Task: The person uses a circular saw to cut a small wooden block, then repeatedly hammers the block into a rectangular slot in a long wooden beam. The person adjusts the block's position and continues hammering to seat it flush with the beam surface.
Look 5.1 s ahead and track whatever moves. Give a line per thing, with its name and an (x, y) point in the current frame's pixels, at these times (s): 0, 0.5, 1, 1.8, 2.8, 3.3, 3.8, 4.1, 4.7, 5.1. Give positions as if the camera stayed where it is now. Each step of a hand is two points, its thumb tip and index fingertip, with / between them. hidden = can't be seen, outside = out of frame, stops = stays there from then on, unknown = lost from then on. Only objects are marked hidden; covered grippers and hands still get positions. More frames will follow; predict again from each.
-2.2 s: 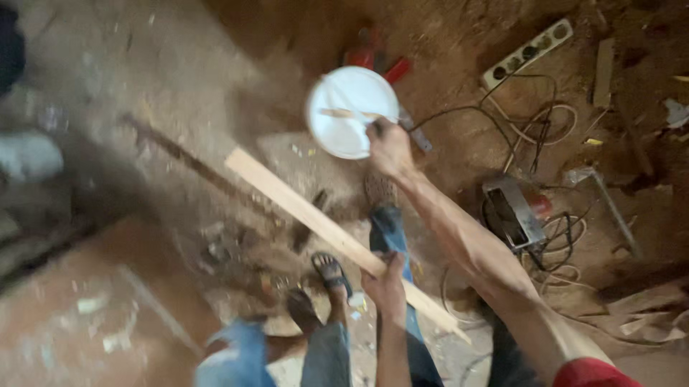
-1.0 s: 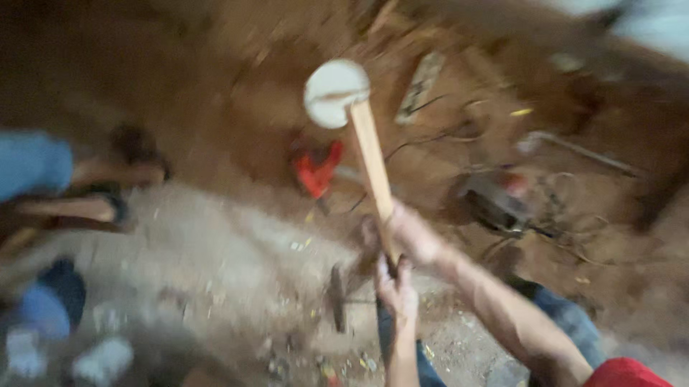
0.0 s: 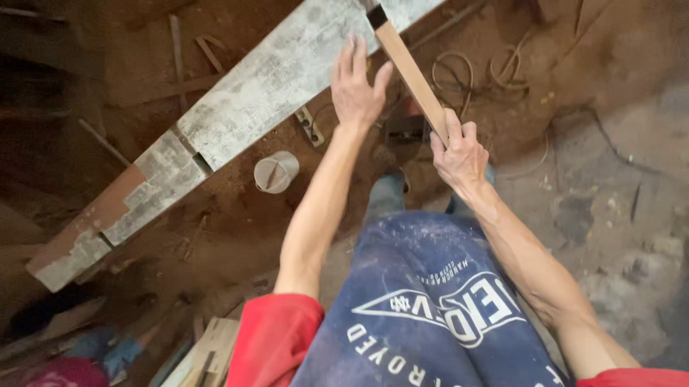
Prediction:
long wooden strip: (433, 110) (438, 117) (437, 106) (464, 148) (308, 224) (344, 277) (362, 256) (356, 249) (289, 231) (285, 245)
red and grey circular saw: (406, 124) (406, 124) (406, 124) (406, 124) (406, 124) (406, 124) (406, 124) (291, 174) (351, 178) (323, 193)
left hand: (391, 72)/(362, 42) (405, 69)/(375, 26) (407, 62)/(381, 18) (389, 112)/(374, 91) (331, 252)/(328, 250) (363, 286)/(365, 293) (379, 270)/(370, 275) (374, 264)/(364, 266) (310, 249)/(301, 250) (307, 255)/(293, 258)
right hand: (434, 142)/(448, 112) (434, 141)/(449, 114) (433, 132)/(451, 106) (454, 161)/(474, 140) (384, 176)/(386, 165) (346, 194)/(343, 185) (329, 171)/(321, 169) (317, 178)/(309, 173) (355, 196)/(349, 187) (348, 205)/(332, 195)

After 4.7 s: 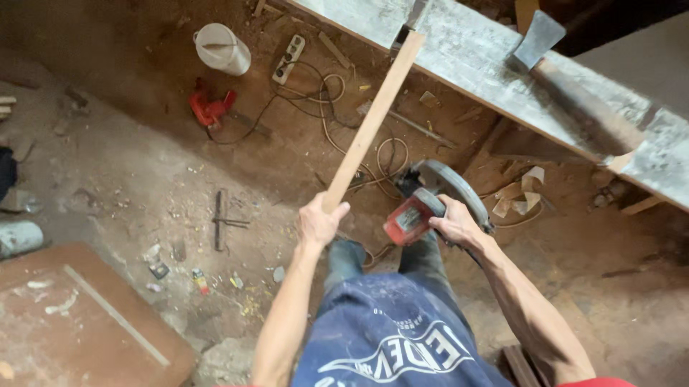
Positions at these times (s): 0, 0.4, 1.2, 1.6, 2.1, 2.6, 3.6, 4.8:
long wooden strip: (350, 167) (330, 170) (341, 160) (355, 174) (347, 184) (350, 187) (345, 204) (285, 251)
red and grey circular saw: (436, 204) (434, 188) (478, 144) (505, 108) (521, 114) (526, 115) (502, 89) (271, 137)
left hand: (346, 204)/(329, 192) (335, 203)/(314, 187) (330, 191)/(319, 185) (339, 208)/(331, 201) (347, 206)/(336, 205) (353, 209)/(339, 208) (354, 207)/(343, 203) (294, 255)/(296, 260)
right hand: (432, 221)/(429, 207) (434, 222)/(433, 198) (467, 201)/(475, 165) (482, 196)/(478, 150) (464, 198)/(463, 172) (468, 198)/(466, 170) (465, 165)/(454, 145) (276, 159)/(270, 148)

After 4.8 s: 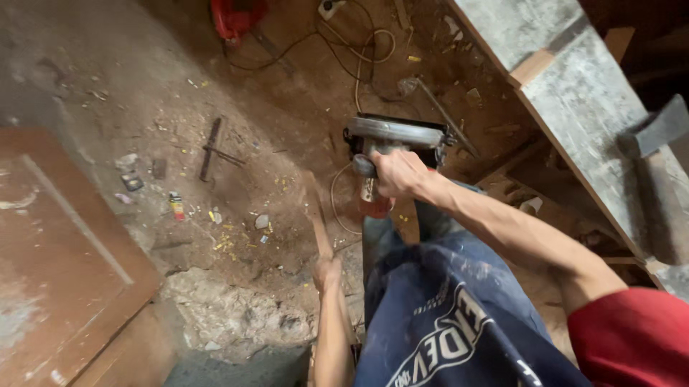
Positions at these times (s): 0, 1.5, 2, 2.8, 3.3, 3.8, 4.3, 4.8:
long wooden strip: (324, 247) (386, 121) hidden hidden hidden hidden hidden hidden
small wooden block: (531, 68) (531, 68) (531, 68) (471, 151) (277, 45) (265, 33) (273, 4) (250, 13)
red and grey circular saw: (394, 156) (410, 84) stops
round white bucket lid: hidden hidden outside outside outside outside outside (262, 17)
left hand: (336, 256)/(332, 259) (400, 127)/(391, 125) (480, 174)/(468, 161) (465, 169)/(450, 143) (282, 59)/(281, 61) (273, 37)/(274, 39) (276, 22)/(275, 22) (258, 27)/(251, 25)
right hand: (388, 179)/(380, 161) (402, 142)/(395, 142) (469, 202)/(471, 197) (469, 149)/(473, 132) (307, 7)/(308, 3) outside outside outside

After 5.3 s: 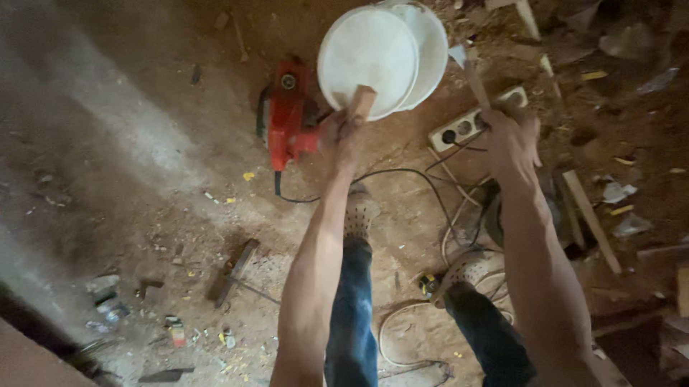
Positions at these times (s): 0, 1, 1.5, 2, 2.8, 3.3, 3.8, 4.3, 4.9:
small wooden block: (361, 104) outside outside outside outside outside outside outside outside
round white bucket lid: (368, 62) outside stops
thin wooden glue stick: (474, 81) outside outside outside outside outside outside outside hidden
left hand: (363, 116)/(352, 105) outside outside outside outside outside outside outside outside
right hand: (490, 109)/(484, 107) outside outside outside outside outside outside outside outside

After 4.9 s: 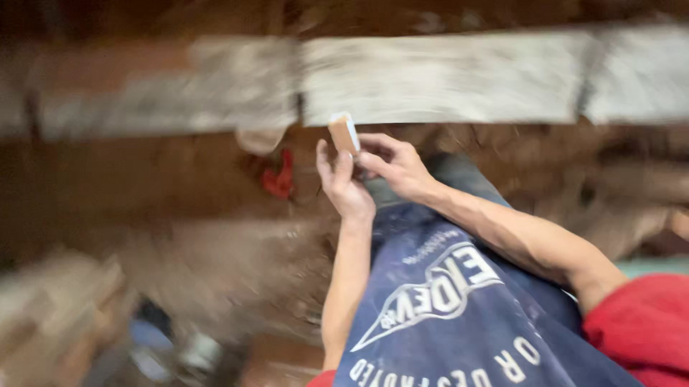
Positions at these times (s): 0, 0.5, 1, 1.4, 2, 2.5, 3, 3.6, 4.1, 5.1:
small wooden block: (344, 135) (590, 157) (576, 139) (573, 137) (587, 138) (588, 128) (584, 126) outside outside outside
long slotted wooden beam: (463, 81) (463, 81) (463, 81) (463, 81) (463, 81) (463, 81) (463, 81) (463, 81) (463, 81) (549, 44)
left hand: (345, 161)/(329, 148) (569, 170)/(542, 139) (552, 141)/(584, 96) (550, 139)/(582, 97) (567, 137)/(601, 105) (577, 126)/(595, 119) (558, 100)/(600, 72) (558, 90)/(609, 46) (552, 90)/(592, 53) (559, 66)/(600, 27)
right hand: (367, 161)/(359, 148) (594, 172)/(586, 166) (584, 151)/(575, 148) (587, 145)/(577, 142) (599, 150)/(589, 145) (597, 143)/(588, 137) (600, 138)/(589, 132) outside outside outside

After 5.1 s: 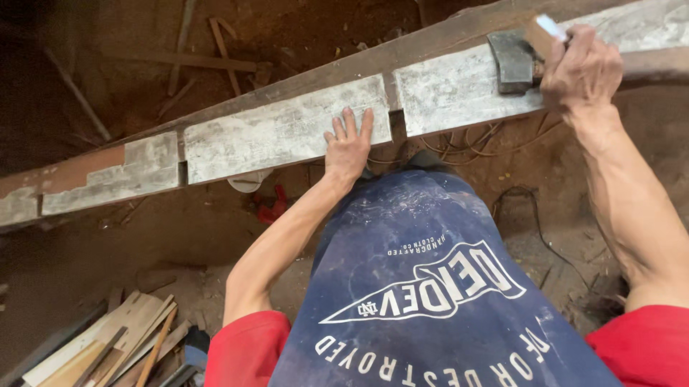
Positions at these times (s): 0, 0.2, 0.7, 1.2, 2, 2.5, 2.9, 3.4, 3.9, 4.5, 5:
small wooden block: (545, 35) (575, 16) (624, 14) (519, 63) (508, 91) (489, 69) (489, 61) (498, 77) (493, 80) stops
hatchet with wooden handle: (587, 67) (614, 56) (667, 48) (548, 114) (529, 127) (552, 121) (590, 157) (616, 139) (545, 96) (536, 96) (540, 93)
long slotted wooden beam: (377, 108) (397, 105) (451, 112) (473, 90) (478, 112) (484, 97) (484, 107) stops
left hand: (357, 138)/(365, 106) (367, 142)/(379, 102) (409, 115)/(416, 93) (465, 97)/(454, 63) (500, 107)/(502, 77) (500, 80)/(487, 60) (489, 77)/(480, 52) (491, 84)/(490, 63) (485, 86)/(487, 64) (490, 100)/(487, 70) (496, 97)/(485, 77)
right hand: (568, 44)/(574, 36) (594, 21)/(601, 16) (653, 4)/(649, 24) (561, 77)/(532, 89) (547, 78)/(531, 93) (577, 74)/(542, 85) (627, 97)/(569, 106) (591, 125)/(601, 98) (532, 110)/(550, 74) (528, 109)/(545, 78) (533, 109)/(549, 87)

